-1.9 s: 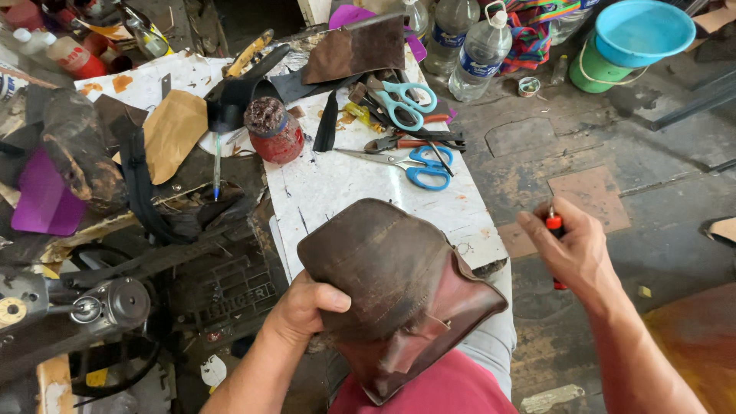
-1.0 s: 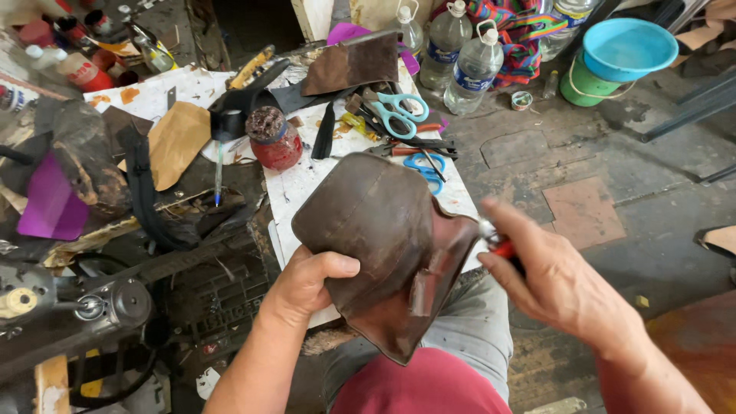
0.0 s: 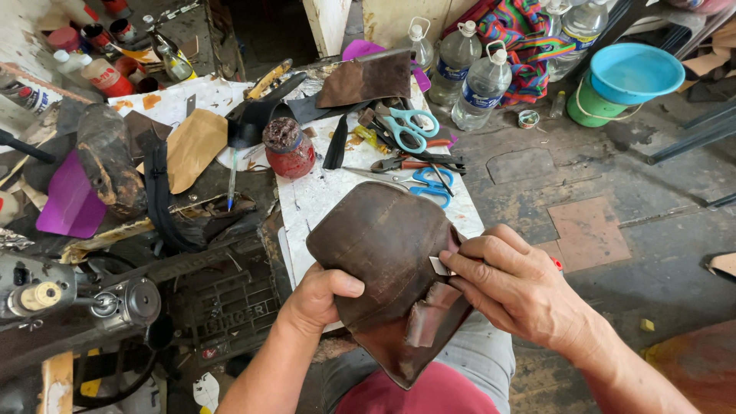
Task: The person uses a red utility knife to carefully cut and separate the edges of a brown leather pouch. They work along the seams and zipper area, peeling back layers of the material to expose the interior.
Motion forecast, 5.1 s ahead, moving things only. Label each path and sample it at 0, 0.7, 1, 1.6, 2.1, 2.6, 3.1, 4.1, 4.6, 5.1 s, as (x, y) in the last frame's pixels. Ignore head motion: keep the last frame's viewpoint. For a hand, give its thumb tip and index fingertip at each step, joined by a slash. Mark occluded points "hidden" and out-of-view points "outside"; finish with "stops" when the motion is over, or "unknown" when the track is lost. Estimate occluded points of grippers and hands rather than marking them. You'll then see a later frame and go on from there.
right hand: (459, 284)/(441, 255) (459, 285)/(432, 255) (471, 272)/(452, 240) (467, 283)/(458, 255) (456, 286)/(435, 261) (455, 284)/(435, 261) (462, 287)/(429, 261) (462, 288)/(431, 269) (457, 296)/(431, 270) (456, 292)/(428, 269)

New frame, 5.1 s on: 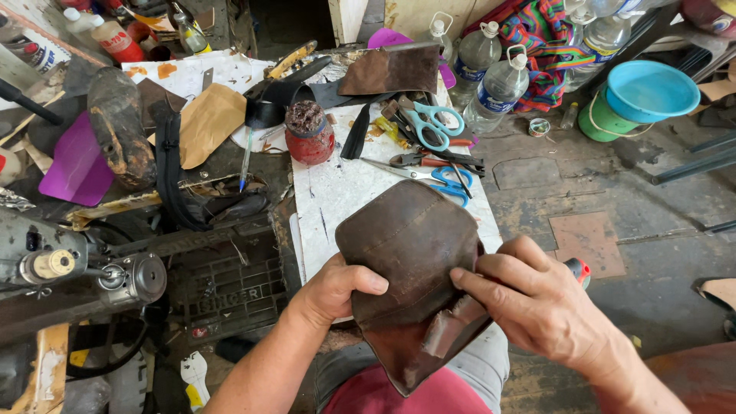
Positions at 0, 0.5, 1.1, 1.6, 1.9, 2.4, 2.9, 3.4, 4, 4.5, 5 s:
brown leather pouch: (412, 279) (402, 251) (391, 240) (391, 243) (413, 244) (392, 240) (389, 239) (392, 240) (392, 241) (398, 245) (410, 249)
red utility knife: (529, 275) (577, 269) (538, 342) (585, 351) (572, 282) (488, 282) (476, 269) (478, 270) (533, 263) (519, 333) (558, 245)
left hand: (381, 285)/(408, 253) (373, 262)/(387, 236) (381, 263)/(387, 222) (387, 259)/(389, 204) (404, 256)/(413, 220) (384, 258)/(395, 236) (382, 256)/(393, 229) (386, 257)/(398, 235) (388, 252)/(387, 231) (386, 259)/(396, 235) (403, 272)/(408, 247)
right hand: (484, 298)/(455, 272) (592, 226)/(563, 214) (520, 295)/(512, 314) (570, 306)/(568, 316) (573, 276)/(564, 223) (468, 292)/(459, 248) (455, 270)/(452, 236) (454, 270)/(450, 241) (530, 237)/(535, 193) (495, 317)/(513, 320) (502, 247)/(520, 223)

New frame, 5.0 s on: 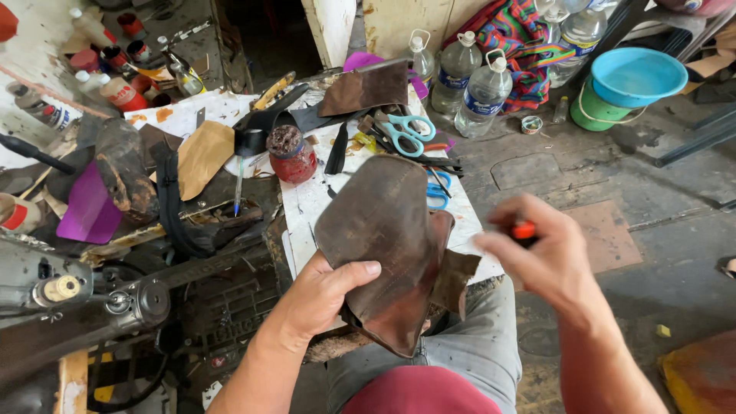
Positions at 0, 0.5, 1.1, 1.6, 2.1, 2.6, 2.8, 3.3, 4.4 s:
red utility knife: (523, 232) (478, 230) (450, 301) (481, 287) (485, 286) (495, 286) (503, 262) (467, 289) (477, 287)
left hand: (380, 272)/(383, 249) (383, 269)/(389, 246) (388, 255)/(399, 225) (385, 255)/(401, 233) (387, 257)/(400, 233) (388, 257)/(400, 236) (385, 254)/(401, 219) (388, 257)/(400, 231) (387, 257)/(395, 231)
right hand: (473, 240)/(486, 215) (444, 248)/(468, 228) (430, 320)/(412, 268) (444, 296)/(439, 263) (442, 297)/(436, 262) (443, 292)/(423, 265) (494, 262)/(494, 228) (444, 298)/(437, 266) (457, 295)/(456, 258)

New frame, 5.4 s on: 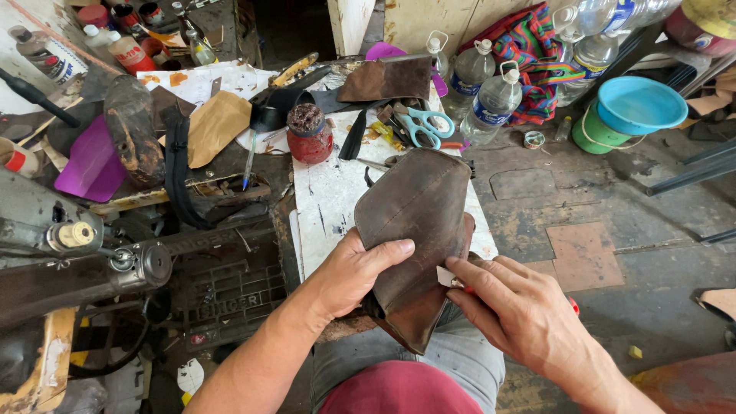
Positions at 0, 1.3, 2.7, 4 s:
brown leather pouch: (416, 243) (418, 244) (427, 234) (433, 232)
red utility knife: (489, 293) (490, 301) (583, 287) (500, 299)
left hand: (409, 244)/(419, 218) (413, 247)/(427, 225) (432, 235)/(439, 223) (436, 231)/(441, 221)
right hand: (452, 298)/(450, 262) (453, 305)/(448, 275) (584, 247)/(575, 240) (455, 301)/(453, 264)

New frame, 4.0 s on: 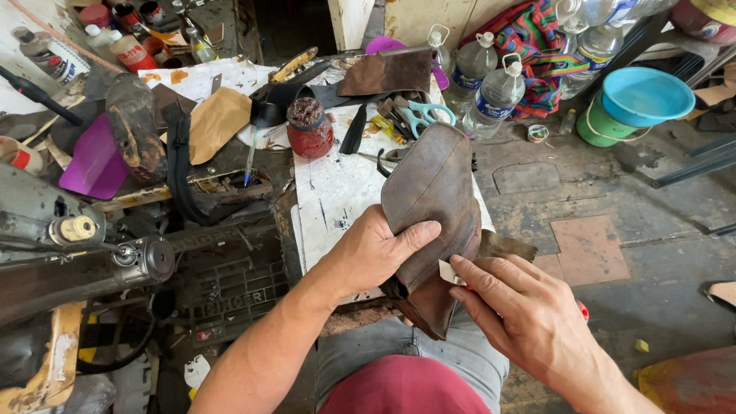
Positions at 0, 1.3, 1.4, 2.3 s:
red utility knife: (500, 292) (472, 287) (471, 288) (531, 287)
left hand: (436, 225)/(441, 215) (426, 222)/(438, 205) (427, 223)/(439, 206) (418, 222)/(427, 199)
right hand: (455, 294)/(452, 257) (446, 293)/(445, 250) (445, 294)/(443, 252) (507, 277)/(505, 246)

